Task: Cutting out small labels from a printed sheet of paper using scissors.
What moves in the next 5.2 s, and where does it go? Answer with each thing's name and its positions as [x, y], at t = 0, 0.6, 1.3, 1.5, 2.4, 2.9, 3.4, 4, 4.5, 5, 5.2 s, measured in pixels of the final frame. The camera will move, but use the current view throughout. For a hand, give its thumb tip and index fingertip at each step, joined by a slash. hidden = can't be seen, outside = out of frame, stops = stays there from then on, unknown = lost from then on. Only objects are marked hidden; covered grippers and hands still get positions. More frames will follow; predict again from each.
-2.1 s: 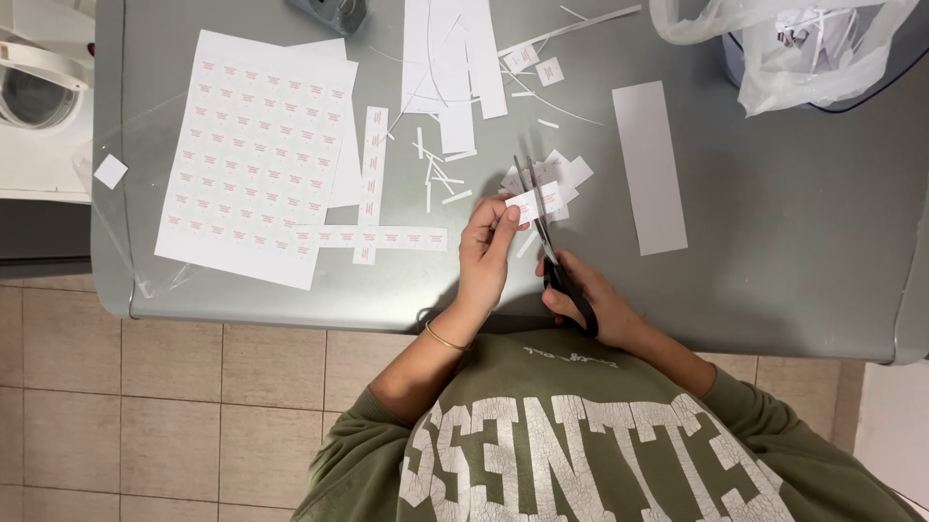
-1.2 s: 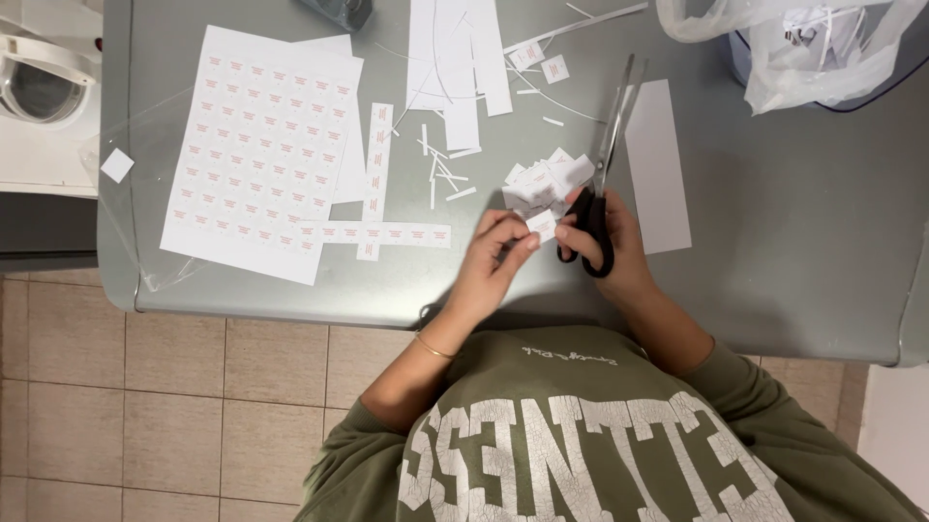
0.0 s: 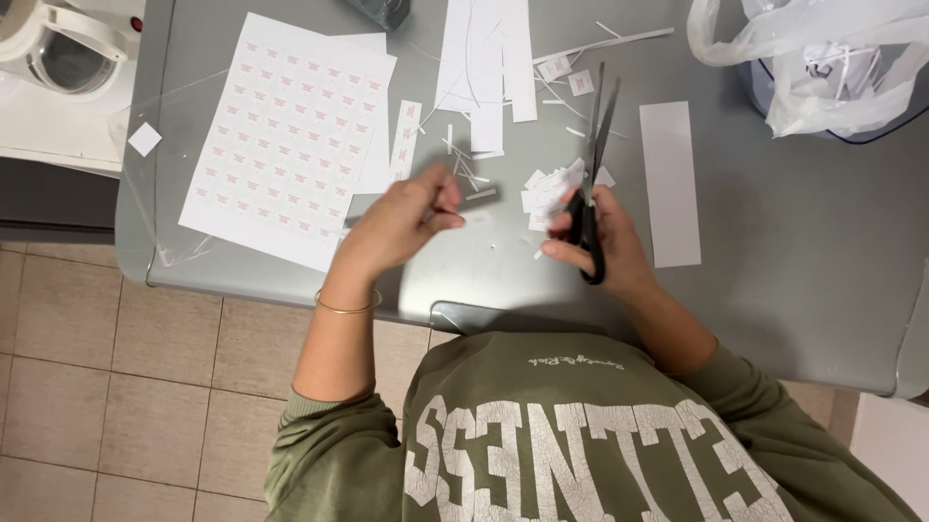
black-handled scissors: [589, 191] [631, 173] [575, 264] [565, 265] [567, 260] [566, 262] [627, 187] [560, 255] [561, 255] [569, 244] [614, 198]
long strip of printed labels: [417, 222] [479, 242] [472, 223] [486, 225] [490, 227] [482, 228] [490, 227] [492, 213] [496, 214] [489, 218] [506, 234]
left hand: [460, 216]/[444, 200] [538, 270]/[533, 257] [521, 208]/[527, 200] [534, 212]/[536, 204] [540, 216]/[546, 209] [543, 215]/[550, 212] [520, 231]/[523, 224] [520, 214]/[531, 210] [524, 214]/[536, 215] [528, 216]/[538, 214] [544, 237]/[555, 233]
right hand: [546, 248]/[565, 207] [574, 230]/[595, 189] [565, 303]/[561, 282] [554, 307]/[551, 281] [553, 297]/[556, 280] [548, 294]/[556, 288] [589, 214]/[596, 195] [549, 290]/[545, 274] [547, 287]/[549, 275] [553, 277]/[553, 268] [572, 231]/[583, 206]

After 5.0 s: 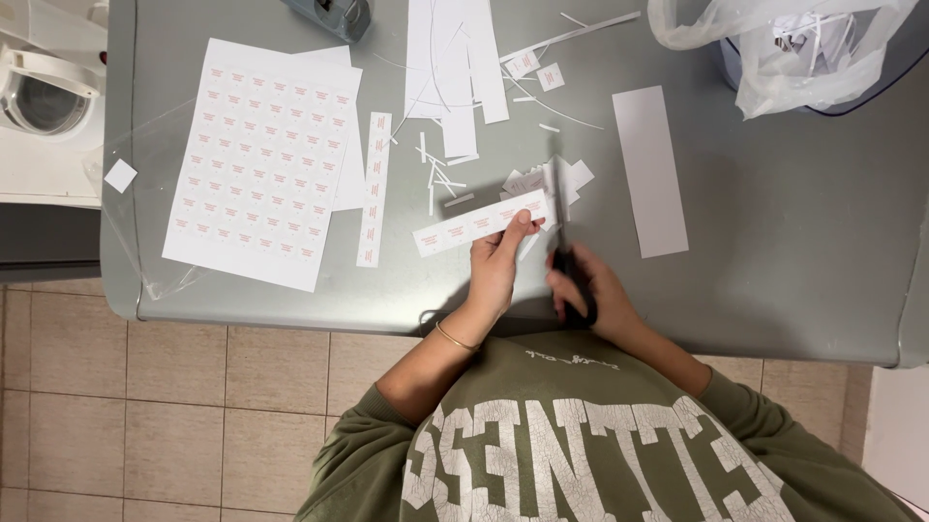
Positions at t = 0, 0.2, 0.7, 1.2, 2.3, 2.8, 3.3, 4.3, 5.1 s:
black-handled scissors: [563, 244] [605, 194] [560, 258] [554, 256] [607, 195] [549, 262] [551, 260] [604, 192] [551, 262]
long strip of printed labels: [480, 223] [498, 238] [486, 207] [498, 215] [514, 228] [502, 211] [508, 212] [528, 227] [524, 211]
left hand: [521, 218]/[531, 214] [538, 237]/[549, 233] [494, 208]/[506, 203] [504, 215]/[517, 211] [506, 231]/[515, 223] [491, 214]/[508, 210] [499, 216]/[515, 212] [520, 236]/[531, 229] [510, 217]/[521, 213]
right hand: [549, 277]/[549, 268] [565, 231]/[575, 204] [551, 296]/[546, 274] [543, 291]/[543, 274] [564, 235]/[578, 209] [542, 299]/[538, 281] [540, 294]/[539, 278] [563, 233]/[579, 206] [541, 298]/[540, 282]

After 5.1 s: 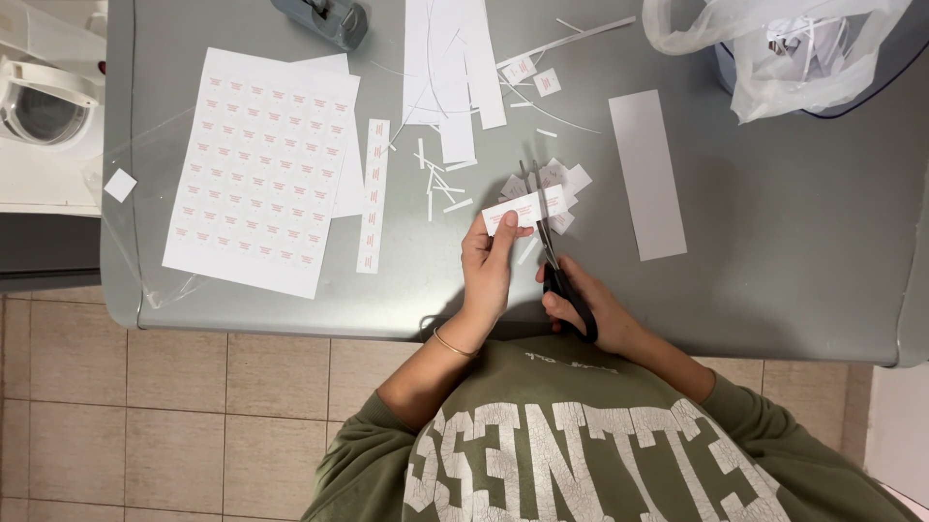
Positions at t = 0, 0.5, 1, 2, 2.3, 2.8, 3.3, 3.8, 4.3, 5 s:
black-handled scissors: [552, 261] [553, 262] [565, 235] [578, 231] [560, 255] [555, 252] [556, 252] [588, 244] [584, 236] [606, 211]
long strip of printed labels: [524, 210] [525, 210] [517, 216] [518, 209] [539, 196] [539, 197] [538, 198] hidden hidden hidden
long strip of printed labels: [373, 196] [373, 196] [373, 196] [373, 196] [373, 196] [373, 196] [373, 196] [373, 196] [374, 199] [468, 233]
left hand: [511, 217]/[522, 213] [511, 219]/[523, 215] [514, 219]/[525, 215] [506, 220]/[512, 227] [526, 207]/[530, 218] [527, 209]/[533, 216] [529, 209]/[536, 214] [545, 222]/[527, 231] [408, 220]/[370, 198] [495, 229]/[501, 235]
right hand: [542, 297]/[541, 282] [541, 296]/[543, 282] [554, 263]/[552, 251] [567, 267]/[562, 249] [550, 297]/[547, 274] [544, 288]/[545, 269] [543, 284]/[549, 280] [587, 262]/[575, 270] [580, 258]/[568, 262] [564, 254]/[577, 220]

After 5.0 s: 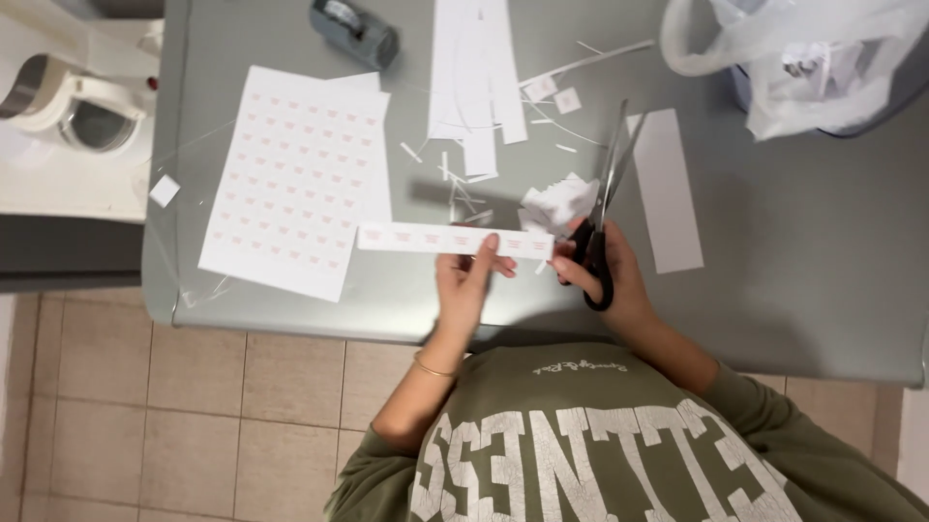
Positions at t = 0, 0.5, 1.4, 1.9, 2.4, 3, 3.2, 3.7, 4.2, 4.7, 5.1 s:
black-handled scissors: [599, 220] [607, 233] [567, 267] [567, 268] [611, 197] [563, 265] [561, 265] [562, 264] [604, 213] [561, 269] [558, 263]
long strip of printed labels: [456, 241] [516, 247] [526, 232] [514, 232] [520, 238] [521, 221] [522, 221] [523, 223] [530, 239] [514, 213] [529, 218]
left hand: [493, 239]/[499, 244] [535, 236]/[541, 236] [541, 227]/[546, 225] [541, 226]/[547, 223] [526, 246]/[525, 245] [520, 228]/[529, 221] [519, 228]/[527, 223] [520, 227]/[529, 222] [539, 247]/[543, 242] [507, 220]/[515, 214] [518, 226]/[524, 217]
right hand: [560, 263]/[573, 229] [594, 267]/[584, 246] [557, 303]/[558, 289] [553, 301]/[560, 299] [573, 235]/[582, 211] [554, 301]/[552, 287] [554, 300]/[551, 287] [550, 299]/[554, 294] [566, 250]/[574, 231] [559, 305]/[551, 291] [550, 299]/[551, 289]

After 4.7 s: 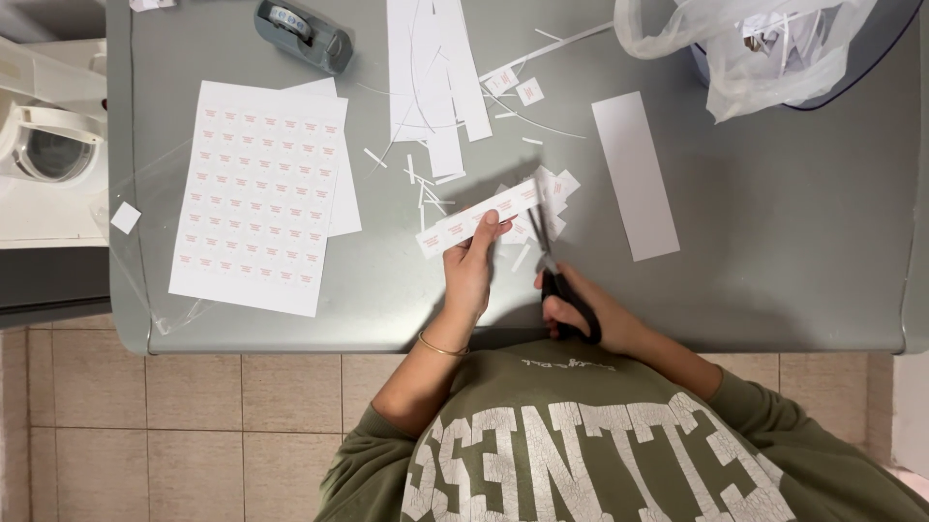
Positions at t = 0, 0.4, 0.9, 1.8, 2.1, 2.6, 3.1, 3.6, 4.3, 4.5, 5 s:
black-handled scissors: [549, 262] [545, 257] [548, 259] [574, 240] [547, 260] [548, 261] [558, 251] [592, 212] [546, 262] stops
long strip of printed labels: [480, 216] [493, 221] [497, 222] [500, 218] [506, 217] [509, 219] [502, 226] [514, 231] [520, 217] [520, 217] [512, 223]
left hand: [490, 217]/[500, 209] [502, 222]/[509, 212] [505, 221]/[516, 211] [494, 223]/[500, 214] [500, 221]/[511, 216] [503, 222]/[513, 218] [507, 224]/[516, 216] [501, 238]/[511, 238] [503, 222]/[515, 230] stops
right hand: [547, 300]/[540, 286] [537, 295]/[540, 284] [538, 294]/[544, 290] [569, 266]/[556, 260] [542, 299]/[539, 284] [541, 298]/[542, 287] [548, 278]/[546, 275] [568, 248]/[566, 235] [540, 301]/[539, 285] [541, 300]/[539, 284] [536, 300]/[543, 296]

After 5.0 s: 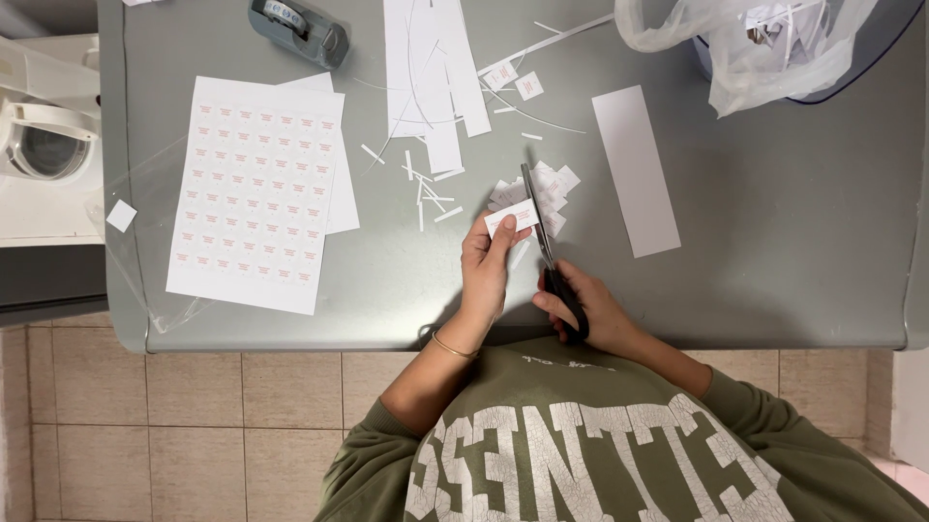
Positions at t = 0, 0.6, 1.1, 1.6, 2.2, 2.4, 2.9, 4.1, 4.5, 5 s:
black-handled scissors: [550, 261] [598, 203] [551, 259] [551, 260] [595, 206] [601, 188] [624, 189] [595, 208] [561, 181] [450, 177]
long strip of printed labels: [512, 219] [531, 222] [530, 209] [534, 209] [531, 224] [537, 228] hidden hidden hidden hidden
full sheet of printed labels: [255, 194] [255, 194] [255, 194] [255, 194] [255, 194] [255, 194] [255, 194] [431, 169] [219, 204] [226, 278]
left hand: [507, 219]/[520, 223] [511, 231]/[516, 242] [512, 220]/[518, 230] [514, 220]/[519, 231] [525, 231]/[523, 243] [508, 233]/[520, 250] [389, 260]/[392, 266] [385, 187]/[338, 159] [160, 262]/[151, 258] [192, 325]/[185, 327]
right hand: [536, 297]/[544, 293] [571, 232]/[569, 217] [544, 298]/[543, 282] [541, 299]/[547, 289] [563, 243]/[566, 224] [555, 233]/[568, 204] [592, 224]/[606, 215] [565, 249]/[575, 233] [529, 221]/[543, 208] [435, 223]/[471, 188]

